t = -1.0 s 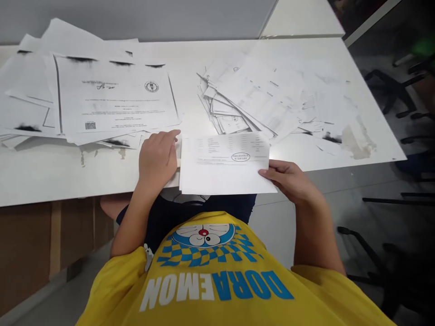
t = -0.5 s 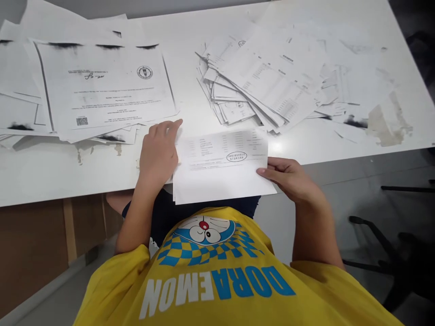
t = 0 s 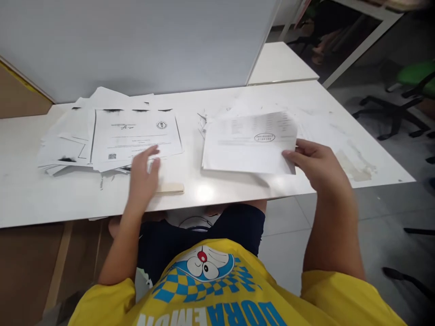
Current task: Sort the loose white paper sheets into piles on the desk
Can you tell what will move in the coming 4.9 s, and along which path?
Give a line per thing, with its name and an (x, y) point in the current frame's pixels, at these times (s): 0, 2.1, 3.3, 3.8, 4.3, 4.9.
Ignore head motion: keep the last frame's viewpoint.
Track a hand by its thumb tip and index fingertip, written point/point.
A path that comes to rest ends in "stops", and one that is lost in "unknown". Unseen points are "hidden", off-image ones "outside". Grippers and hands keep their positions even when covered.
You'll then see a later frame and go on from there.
white papers with oval stamp: (249, 144) (248, 132) stops
certificate papers with round seal and signature: (135, 136) (132, 131) (127, 140) (149, 143) (232, 178) (245, 202)
cream stapler: (170, 188) (170, 188) (170, 188) (170, 188) (170, 188) (179, 186)
right hand: (281, 151)/(276, 146) (192, 114)/(191, 112) (198, 127)/(201, 120) (209, 134)/(208, 131) (282, 169)/(278, 160) (289, 193)/(288, 190)

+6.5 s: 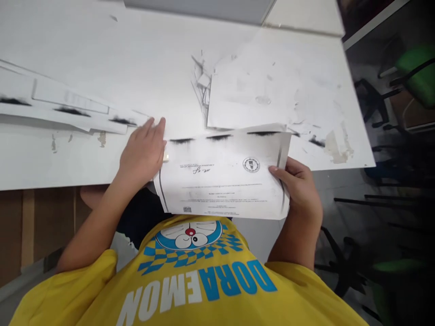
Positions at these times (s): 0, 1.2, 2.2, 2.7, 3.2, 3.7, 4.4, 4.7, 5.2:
certificate papers with round seal and signature: (222, 174) (256, 106) stops
white papers with two seals and QR code: (61, 50) (61, 50) (116, 25) (117, 33) (123, 38) (119, 53) (208, 133) (214, 155) (226, 164)
cream stapler: (164, 156) (131, 164) (131, 164) (131, 164) (131, 164) (131, 164) (131, 164) (142, 161) (158, 158)
left hand: (164, 144)/(166, 125) (123, 141)/(132, 130) (68, 55)/(16, 23) (35, 30)/(17, 34) (46, 36)/(22, 36) (18, 37)/(14, 52) (137, 113)/(126, 124) (137, 129)/(140, 132) (152, 141)/(155, 142)
right hand: (268, 169)/(266, 166) (154, 128)/(146, 95) (186, 51)/(188, 59) (220, 11)/(214, 22) (227, 8)/(217, 4) (209, 71)/(201, 68) (261, 140)/(253, 138) (262, 151)/(255, 151) (270, 162)/(265, 163)

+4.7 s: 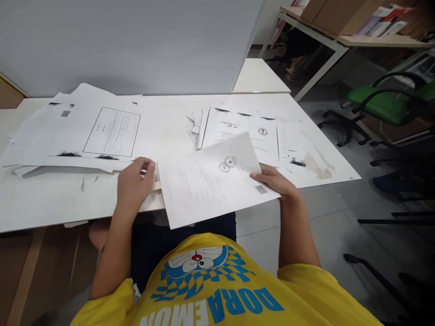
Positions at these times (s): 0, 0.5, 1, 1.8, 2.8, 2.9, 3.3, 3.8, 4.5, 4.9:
white papers with two seals and QR code: (212, 179) (223, 186) (215, 186) (235, 134) (244, 131) stops
white papers with framed text: (109, 132) (109, 132) (109, 132) (109, 132) (109, 132) (111, 146) (118, 137) (137, 130) (132, 104) (149, 117)
cream stapler: (155, 187) (166, 186) (167, 184) (153, 190) stops
left hand: (151, 164)/(153, 166) (162, 173)/(164, 173) (163, 171)/(164, 157) (151, 170)/(158, 160) (74, 163)/(81, 153) (68, 161)/(72, 152) (66, 154)/(61, 142) (120, 141)/(109, 135) (92, 150)/(95, 150) (101, 149)/(99, 144)
right hand: (250, 172)/(248, 173) (260, 181)/(259, 184) (255, 183)/(254, 185) (268, 135)/(270, 133) (151, 176)/(153, 146) (149, 175)/(151, 148) (149, 171)/(144, 154) (148, 168)/(140, 152) (177, 132)/(178, 131) (196, 119)/(197, 109)

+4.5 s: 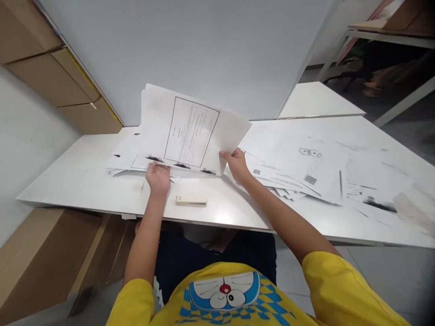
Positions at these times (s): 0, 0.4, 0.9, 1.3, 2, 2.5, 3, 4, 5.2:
white papers with framed text: (189, 131) (198, 141) (193, 145) (192, 142) (265, 215) (265, 216) (254, 217) (249, 214) (309, 155)
cream stapler: (191, 200) (191, 200) (191, 200) (191, 200) (191, 200) (205, 197) (200, 197) (189, 198) (186, 198)
left hand: (156, 160)/(157, 160) (162, 160)/(161, 156) (154, 160)/(155, 160) (157, 157)/(158, 164) (196, 171)/(199, 172) (211, 184)/(211, 176) (215, 184)/(214, 172) (224, 186)/(221, 168) (215, 187)/(216, 172)
right hand: (219, 151)/(219, 150) (237, 141)/(240, 132) (234, 141)/(236, 137) (233, 138)/(236, 135) (319, 223)/(321, 216) (319, 224)/(320, 215) (305, 219)/(304, 211) (301, 213)/(297, 208) (355, 183)/(369, 180)

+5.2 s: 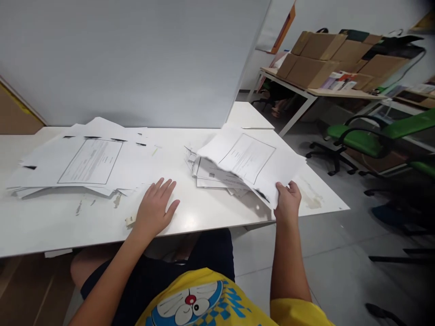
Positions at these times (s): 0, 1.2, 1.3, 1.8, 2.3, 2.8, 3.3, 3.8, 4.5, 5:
white papers with framed text: (88, 163) (136, 173) (137, 174) (145, 176) (139, 178) (130, 179) (111, 172) (101, 183) (114, 166) (113, 179)
left hand: (175, 199)/(175, 182) (139, 198)/(143, 183) (142, 201)/(146, 187) (83, 179)/(67, 170) (81, 185)/(80, 183) (95, 192)/(83, 184) (92, 194)/(71, 184) (89, 189)/(87, 184) (86, 193)/(70, 184) (84, 193)/(68, 177)
right hand: (276, 181)/(282, 178) (170, 171)/(169, 172) (168, 175)/(169, 172) (180, 176)/(186, 163) (176, 184)/(181, 165) (178, 179)/(173, 162) (170, 171)/(182, 155) (176, 171)/(172, 160) (181, 173)/(174, 163) (178, 172)/(171, 162)

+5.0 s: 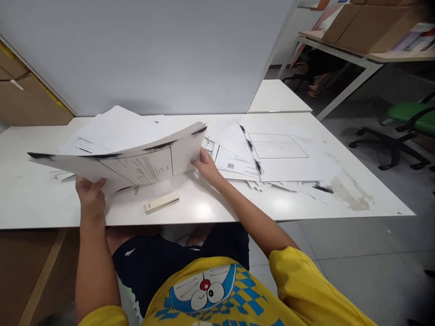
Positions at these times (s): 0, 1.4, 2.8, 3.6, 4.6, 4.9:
white papers with framed text: (133, 166) (138, 160) (161, 155) (242, 201) (234, 211) (235, 212)
cream stapler: (162, 202) (162, 202) (162, 202) (182, 204) (185, 203) hidden
left hand: (107, 179)/(93, 164) (108, 179)/(96, 169) (120, 174)/(111, 166) (180, 190)/(181, 182) (182, 192)/(183, 183) (182, 193)/(179, 178)
right hand: (193, 161)/(186, 150) (193, 162)/(197, 156) (212, 158)/(213, 151) (282, 211)/(281, 204) (274, 218)/(273, 211) (271, 217)/(272, 210)

